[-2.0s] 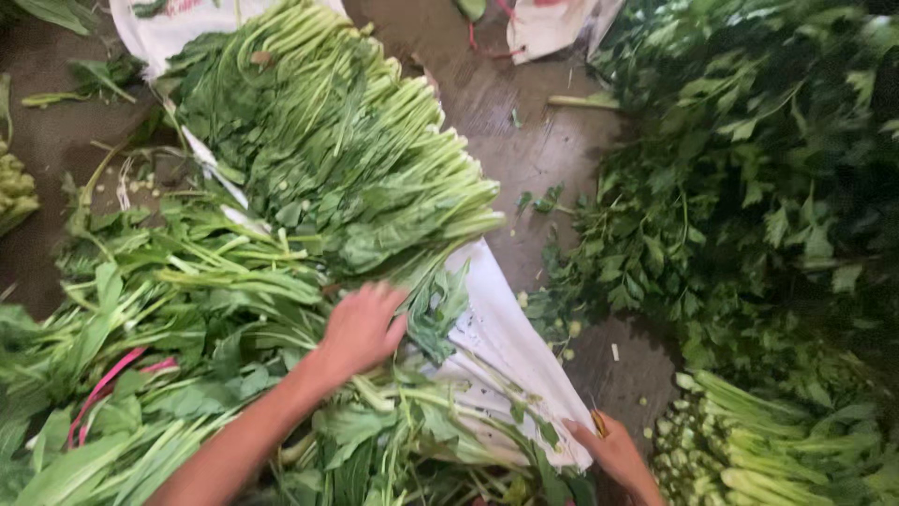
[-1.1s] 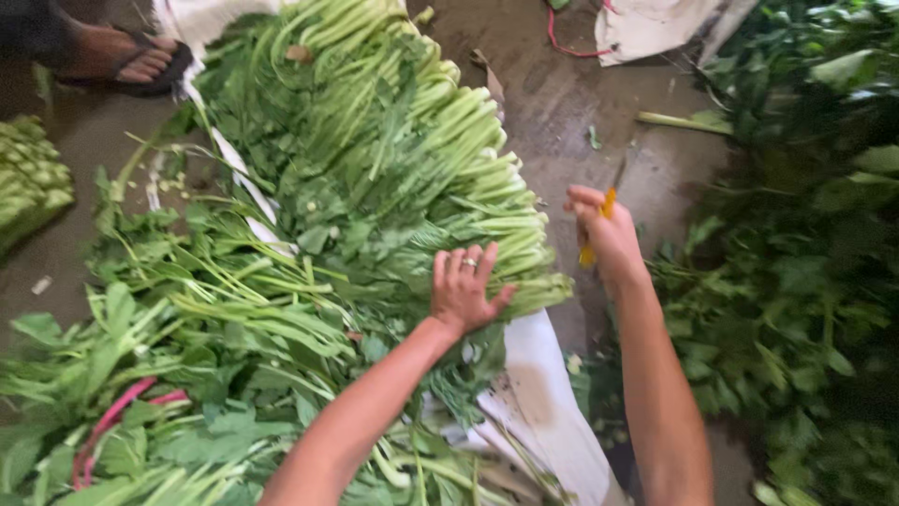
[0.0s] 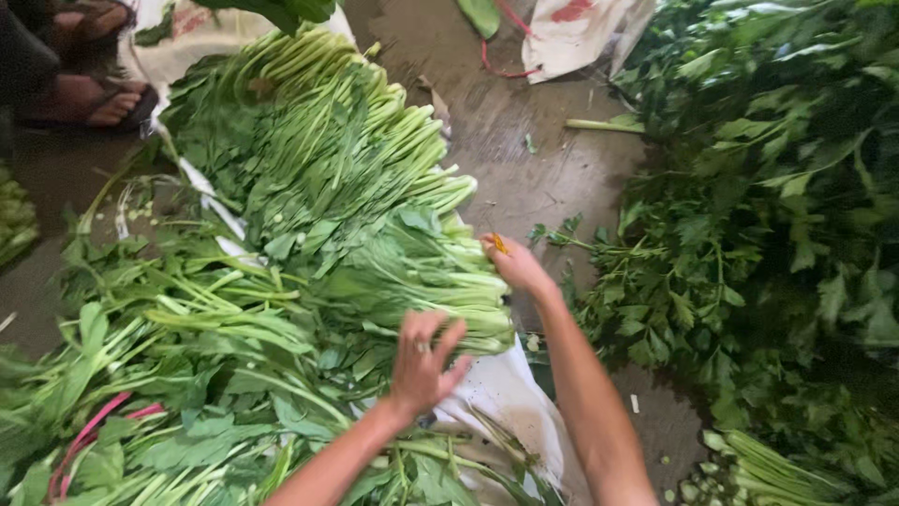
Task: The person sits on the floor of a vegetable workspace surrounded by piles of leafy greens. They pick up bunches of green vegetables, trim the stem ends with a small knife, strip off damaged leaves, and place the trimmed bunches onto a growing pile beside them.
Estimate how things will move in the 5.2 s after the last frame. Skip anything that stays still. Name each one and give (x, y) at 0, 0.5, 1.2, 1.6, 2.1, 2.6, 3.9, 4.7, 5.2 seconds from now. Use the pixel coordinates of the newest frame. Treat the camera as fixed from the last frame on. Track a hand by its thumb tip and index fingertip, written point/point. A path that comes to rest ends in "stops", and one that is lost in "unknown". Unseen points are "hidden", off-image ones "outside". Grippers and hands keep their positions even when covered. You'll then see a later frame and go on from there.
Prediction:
yellow utility knife: (497, 243) (423, 216) (481, 276) (581, 345) (575, 353) outside outside outside outside
large bundle of leafy greens: (428, 288) (402, 288) (429, 319) (495, 406) (446, 402) (452, 425) stops
bunch of green stalks: hidden hidden hidden hidden hidden (506, 442) outside outside outside
left hand: (468, 359)/(457, 327) (457, 324)/(466, 339) (452, 353)/(479, 344) (551, 480)/(563, 449) (492, 490)/(500, 486) (537, 481)/(538, 452) outside outside outside/(507, 489)
right hand: (485, 247)/(478, 243) (434, 221)/(432, 212) (477, 281)/(484, 295) (568, 355)/(555, 359) (567, 359)/(557, 345) (636, 495)/(618, 483) outside outside outside

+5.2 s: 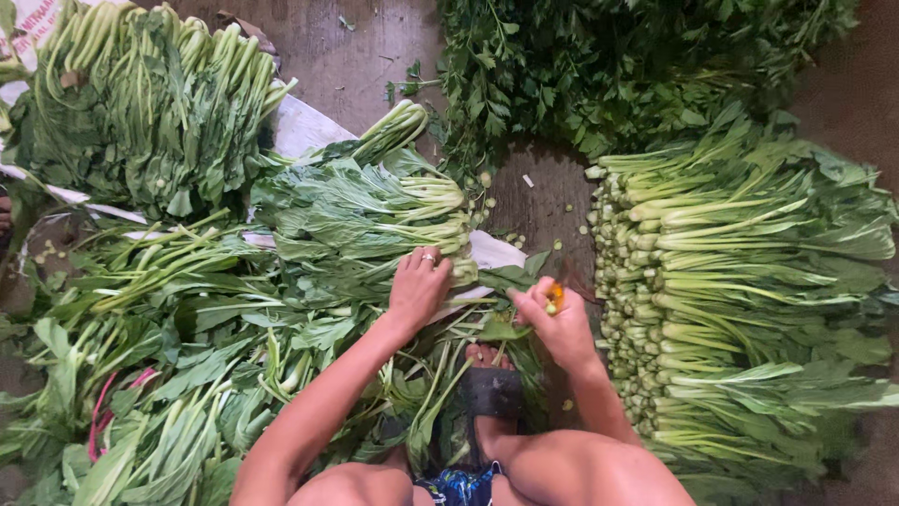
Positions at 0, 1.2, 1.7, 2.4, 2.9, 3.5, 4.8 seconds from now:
yellow utility knife: (555, 294) (512, 323) (551, 313) (556, 307) (537, 317) (505, 318) (554, 286)
bunch of green stalks: (508, 323) (498, 349) (500, 348) (513, 347) (509, 335) (507, 339) (506, 326)
bunch of green stalks: hidden hidden hidden (426, 276) (391, 278) (440, 318) (433, 312)
left hand: (452, 281)/(448, 264) (477, 340)/(473, 314) (462, 298)/(469, 276) (437, 271)/(431, 259) (433, 294)/(410, 258) (467, 321)/(461, 298) (451, 310)/(457, 292)
right hand: (519, 298)/(542, 312) (496, 327)/(510, 324) (517, 323)/(528, 323) (515, 323)/(535, 322) (501, 328)/(523, 326) (489, 328)/(501, 312) (512, 293)/(507, 283)

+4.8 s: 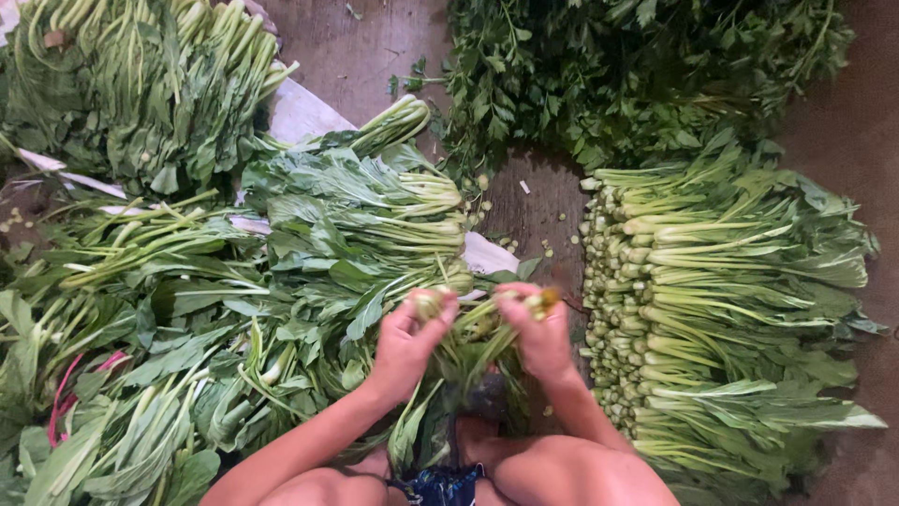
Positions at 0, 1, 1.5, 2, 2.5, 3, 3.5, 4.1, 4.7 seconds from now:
yellow utility knife: (548, 298) (486, 349) (502, 336) (591, 320) (678, 319) (825, 412) (701, 328) (538, 328) (513, 347)
bunch of green stalks: (499, 335) (492, 365) (490, 360) (502, 358) (582, 338) (702, 391) (613, 341) (518, 350) (515, 377)
bunch of green stalks: (428, 316) (449, 348) (449, 343) hidden hidden hidden hidden hidden hidden
leafy green stalk: hidden hidden hidden hidden (438, 284) (441, 282) (436, 281) (454, 354) (467, 359)
left hand: (448, 316)/(453, 298) (468, 355)/(457, 346) (456, 340)/(455, 336) (433, 331)/(431, 341) (437, 293)/(427, 259) (440, 293)/(440, 264) (453, 281)/(480, 254) (472, 316)/(496, 310) (467, 342)/(485, 347)
right hand: (507, 303)/(501, 292) (470, 364)/(478, 342) (466, 362)/(476, 349) (550, 337)/(546, 322) (628, 326)/(630, 306) (728, 377)/(752, 378) (612, 334)/(636, 314) (503, 350)/(517, 323) (491, 370)/(503, 347)

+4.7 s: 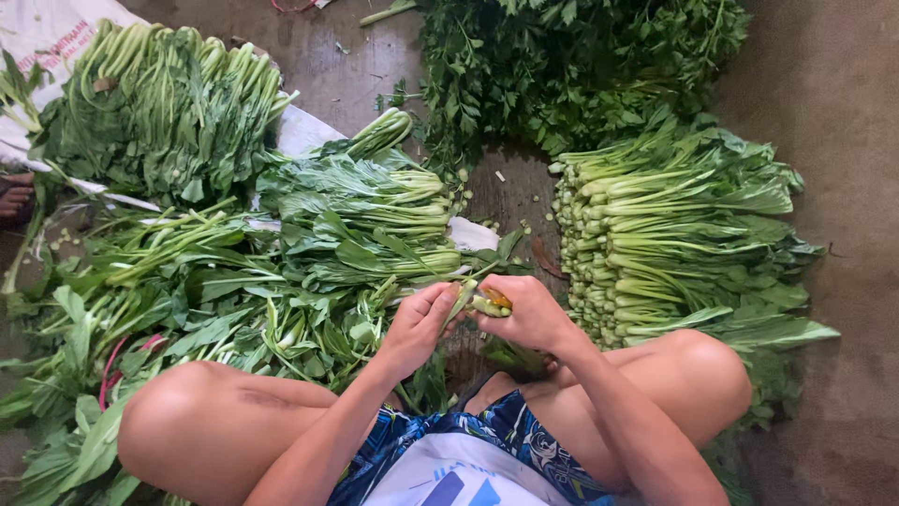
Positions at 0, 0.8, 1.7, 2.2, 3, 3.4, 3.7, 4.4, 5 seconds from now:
yellow utility knife: (494, 298) (493, 307) (609, 273) (587, 278) (528, 304) (494, 311) (493, 312) (497, 310) (520, 289)
bunch of green stalks: (499, 323) (473, 338) (562, 299) (558, 297) (514, 311) (502, 330) (500, 331) (502, 328) (502, 315)
bunch of green stalks: hidden hidden (410, 275) (415, 290) (434, 292) (457, 299) (462, 301) (466, 305) (453, 309)
left hand: (453, 293)/(470, 299) (452, 303)/(467, 292) (435, 274)/(438, 245) (430, 290)/(440, 270) (464, 318)/(442, 266) (478, 322)/(468, 286) (485, 323)/(476, 287) (484, 328)/(477, 298) (444, 288)/(464, 277)
right hand: (477, 320)/(486, 300) (459, 337)/(455, 309) (564, 270)/(574, 264) (544, 278)/(556, 269) (503, 313)/(510, 287) (482, 329)/(489, 296) (482, 330)/(487, 295) (479, 325)/(490, 290) (485, 313)/(493, 301)

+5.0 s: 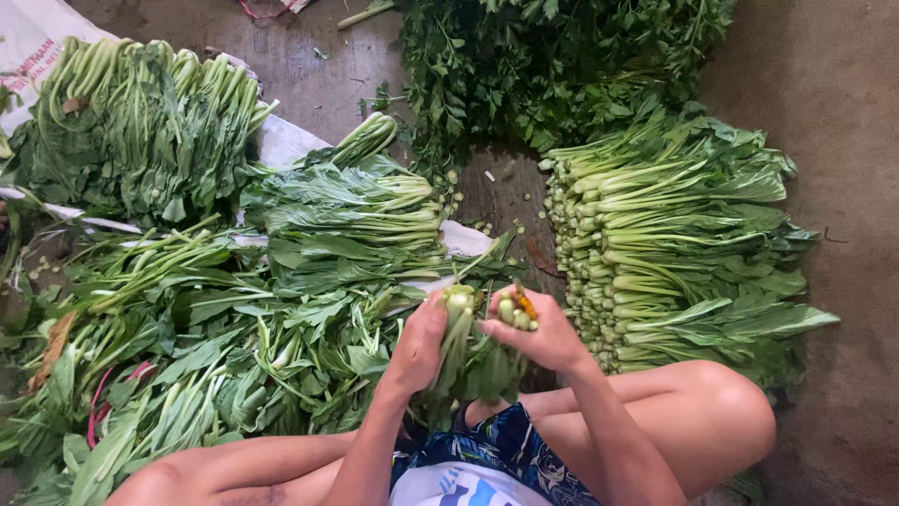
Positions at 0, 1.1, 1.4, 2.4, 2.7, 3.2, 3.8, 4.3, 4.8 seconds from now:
yellow utility knife: (523, 302) (523, 309) (538, 297) (544, 300) (518, 316) (557, 293) (659, 274) (768, 140) (631, 224)
bunch of green stalks: (506, 330) (504, 325) (516, 318) (531, 311) (499, 322) (511, 314) (533, 321) outside (652, 180)
bunch of green stalks: (455, 330) (477, 328) (480, 325) (443, 303) (470, 311) hidden hidden hidden hidden
left hand: (443, 307)/(464, 293) (496, 353)/(470, 280) (493, 353)/(480, 282) (453, 317)/(448, 287) (462, 324)/(462, 300) (446, 313)/(454, 295) (353, 302)/(357, 291) (404, 302)/(396, 278) (429, 321)/(425, 306)
right hand: (488, 329)/(495, 316) (480, 330)/(493, 302) (490, 324)/(500, 302) (502, 315)/(512, 300) (478, 337)/(492, 307) (506, 313)/(522, 290) (613, 274)/(608, 263) (784, 140)/(783, 131) (606, 242)/(634, 211)

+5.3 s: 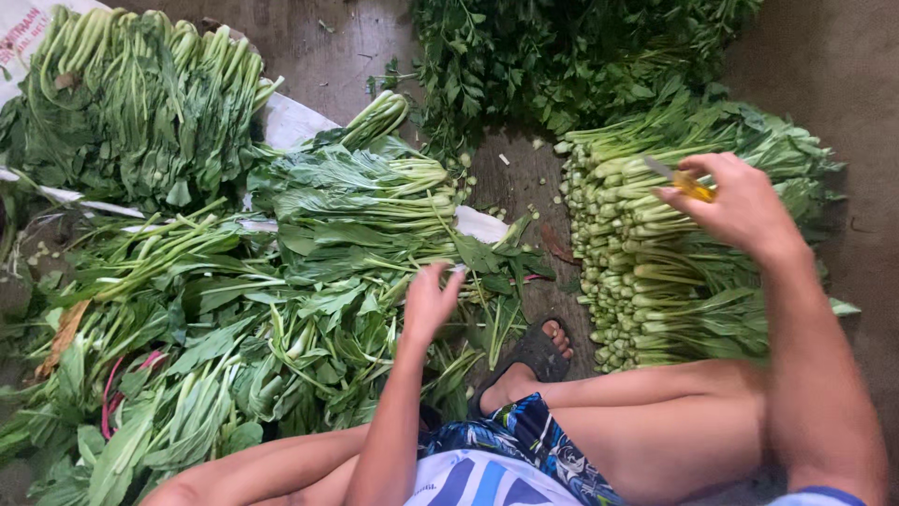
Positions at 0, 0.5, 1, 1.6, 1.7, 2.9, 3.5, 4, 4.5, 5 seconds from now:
yellow utility knife: (683, 181) (750, 242) (739, 257) (668, 252) (663, 263) (564, 278) (785, 192) (562, 299) (556, 301) (555, 305)
bunch of green stalks: hidden hidden (420, 238) (458, 222) (473, 235) (525, 305) (683, 277) (573, 324) (571, 326) (568, 329)
leafy green stalk: hidden hidden hidden hidden hidden (504, 288) (492, 280) (528, 289) stops
left hand: (462, 271)/(447, 260) (510, 280)/(503, 269) (423, 242)/(428, 228) (483, 232)/(473, 206) (491, 250)/(485, 228) (515, 288)/(522, 285) (507, 286)/(506, 271) (521, 306)/(532, 272) (524, 307)/(533, 280) (524, 311)/(530, 284)
right hand: (663, 198)/(686, 167) (710, 248)/(700, 231) (701, 257)/(694, 231) (644, 255)/(643, 260) (635, 271)/(638, 268) (546, 313)/(550, 288) (735, 201)/(721, 206) (562, 324)/(573, 292) stops

